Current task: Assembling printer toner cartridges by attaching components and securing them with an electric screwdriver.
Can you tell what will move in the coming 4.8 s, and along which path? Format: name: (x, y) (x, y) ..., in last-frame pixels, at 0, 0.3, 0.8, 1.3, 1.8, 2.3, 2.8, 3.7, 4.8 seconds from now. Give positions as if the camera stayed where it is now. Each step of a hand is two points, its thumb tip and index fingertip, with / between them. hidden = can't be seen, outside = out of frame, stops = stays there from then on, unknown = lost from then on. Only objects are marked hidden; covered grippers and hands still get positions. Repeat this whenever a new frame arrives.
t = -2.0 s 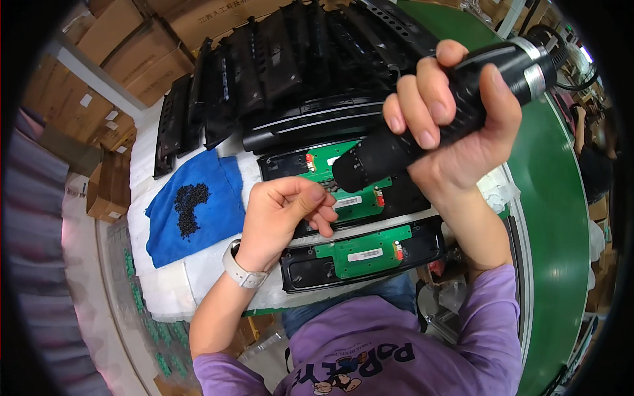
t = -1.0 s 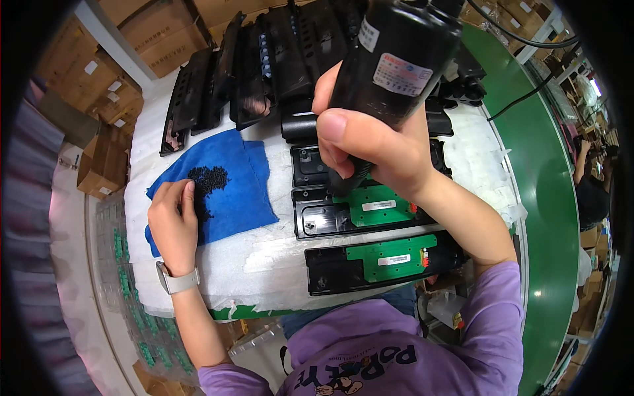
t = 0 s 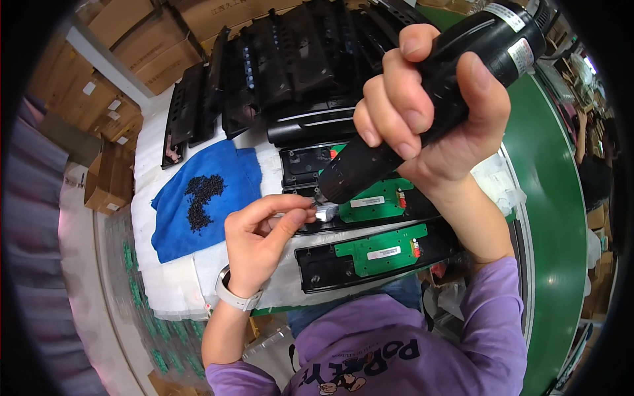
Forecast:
black electric screwdriver: (436, 104) (440, 126) (444, 117) (423, 136) (473, 122) (471, 123) (468, 146) (468, 146) (511, 127)
black plastic panel with green circuit board: (367, 205) (367, 205) (367, 205) (367, 205) (367, 205) (375, 202) (375, 205) (370, 165) (362, 160)
black plastic panel with green circuit board: (376, 255) (376, 255) (376, 255) (376, 255) (376, 255) (376, 255) (376, 255) (376, 255) (386, 202)
left hand: (301, 210)/(303, 198) (315, 222)/(316, 209) (318, 216)/(318, 202) (331, 222)/(331, 211) (341, 220)/(333, 211) (335, 201)/(328, 200) (336, 178)/(329, 185) (318, 191)/(315, 170) (370, 234)/(383, 205)
right hand: (487, 57)/(401, 42) (491, 82)/(419, 66) (429, 137)/(383, 120) (338, 209)/(345, 176) (429, 160)/(406, 125) (466, 140)/(477, 126) (438, 206)/(436, 183) (420, 184)/(424, 146) (500, 129)/(515, 111)

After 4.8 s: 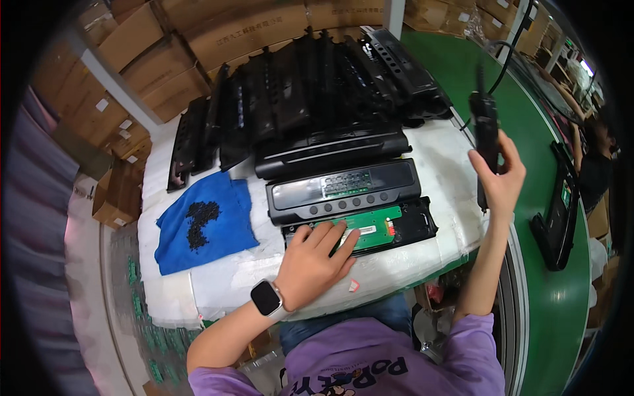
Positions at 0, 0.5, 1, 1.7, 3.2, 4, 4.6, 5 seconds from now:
black electric screwdriver: (486, 148) (487, 201) (412, 192) (412, 177) (402, 150) (351, 140) (410, 166) (407, 176)
left hand: (347, 260)/(358, 233) (201, 206)/(197, 203) (194, 210)/(193, 207) (297, 214)/(311, 219) (316, 241)/(319, 235) (316, 238)/(322, 233) (301, 229)/(307, 220) (287, 221)/(304, 223)
right hand: (475, 152)/(491, 131) (482, 212)/(470, 125) (403, 232)/(393, 141) (522, 158)/(441, 91) (425, 126)/(380, 116) (309, 168)/(321, 162) (478, 151)/(411, 121) (489, 151)/(424, 120)

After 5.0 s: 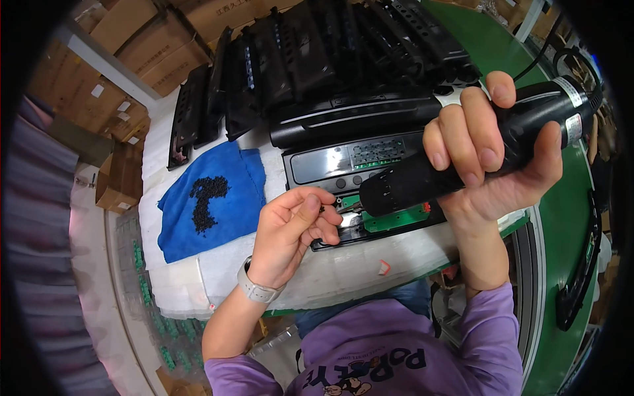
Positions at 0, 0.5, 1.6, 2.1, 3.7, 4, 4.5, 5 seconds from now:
black electric screwdriver: (480, 150) (471, 156) (478, 154) (475, 155) (479, 153) (474, 157) (457, 148) (467, 131)
left hand: (310, 197)/(329, 198) (321, 203)/(338, 202) (336, 216)/(342, 209) (337, 217)/(345, 217) (333, 215)/(342, 203) (333, 218)/(336, 205) (334, 218)/(343, 209) (324, 203)/(341, 200)
right hand: (560, 134)/(499, 85) (556, 147)/(486, 94) (563, 154)/(495, 96) (549, 150)/(475, 100) (558, 140)/(486, 90) (556, 143)/(484, 99) (517, 101)/(453, 83) (408, 170)/(383, 132)

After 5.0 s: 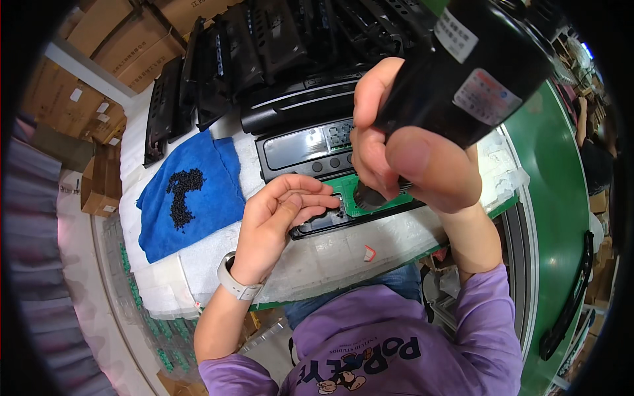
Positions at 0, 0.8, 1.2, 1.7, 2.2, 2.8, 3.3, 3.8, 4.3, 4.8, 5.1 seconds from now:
black electric screwdriver: (451, 99) (432, 148) (467, 123) (450, 141) (453, 135) (437, 125) (478, 67) (442, 66) (434, 68) (492, 81) (514, 127)
left hand: (301, 188)/(319, 184) (301, 190)/(304, 187) (317, 204)/(319, 201) (329, 213)/(330, 207) (330, 216)/(325, 214) (331, 218)/(314, 206) (196, 185)/(184, 179) (187, 173)/(182, 176) (197, 164)/(206, 167) (331, 165)/(338, 163) (335, 186)/(341, 175)
right hand: (383, 143)/(356, 105) (344, 222)/(353, 198) (547, 96)/(489, 57) (544, 113)/(478, 69) (534, 95)/(471, 65) (502, 71)/(450, 56) (439, 69)/(421, 80) (404, 74)/(397, 74) (383, 89)/(395, 102) (464, 108)/(415, 81) (586, 144)/(535, 76)

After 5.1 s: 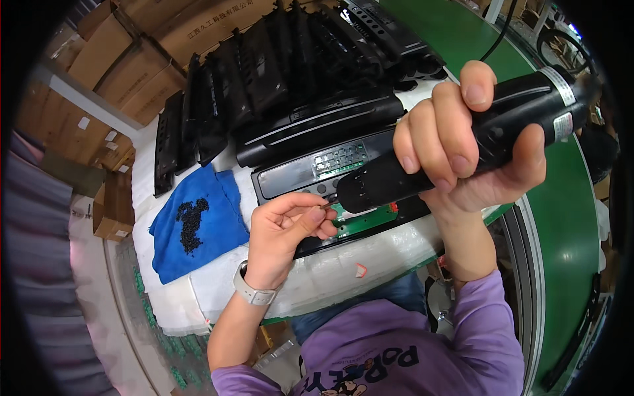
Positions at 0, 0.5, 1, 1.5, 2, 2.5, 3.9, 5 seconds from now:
black electric screwdriver: (461, 144) (458, 148) (449, 150) (449, 112) (419, 107) (412, 118) (443, 153) (441, 136)
left hand: (320, 211)/(327, 201) (318, 211)/(326, 203) (317, 213)/(320, 203) (320, 212)/(326, 210) (320, 210)/(326, 210) (319, 207)/(327, 211) (324, 217)/(328, 213) (329, 222)/(334, 225)
right hand: (550, 143)/(479, 86) (540, 155)/(462, 100) (525, 136)/(453, 99) (424, 110)/(393, 104) (367, 133)/(371, 125) (370, 146)/(370, 134) (511, 123)/(449, 101) (425, 155)/(384, 126)

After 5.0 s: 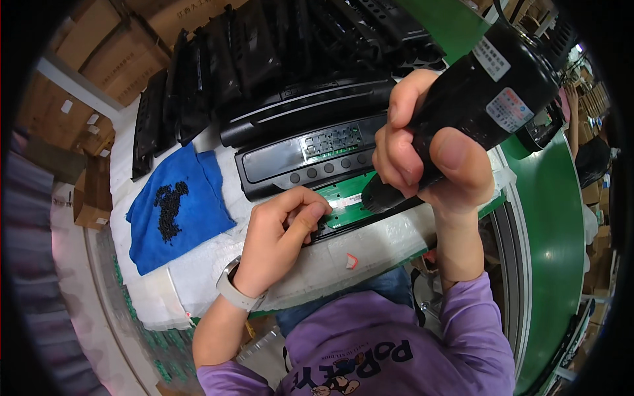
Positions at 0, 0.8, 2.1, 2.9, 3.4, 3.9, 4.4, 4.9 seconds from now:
black electric screwdriver: (461, 119) (470, 128) (487, 86) (458, 78) (486, 99) (491, 129) (486, 137) (474, 137)
left hand: (319, 208)/(324, 212) (326, 215)/(328, 203) (161, 217)/(148, 211) (161, 194)/(160, 200) (302, 172)/(306, 167) (299, 177)/(308, 179) (315, 199)/(321, 200) (325, 219)/(325, 215)
right hand: (448, 136)/(393, 104) (494, 142)/(415, 100) (467, 74)/(436, 69) (409, 83)/(416, 101) (466, 93)/(435, 80) (538, 128)/(478, 93) (557, 130)/(510, 88) (538, 125)/(471, 90)

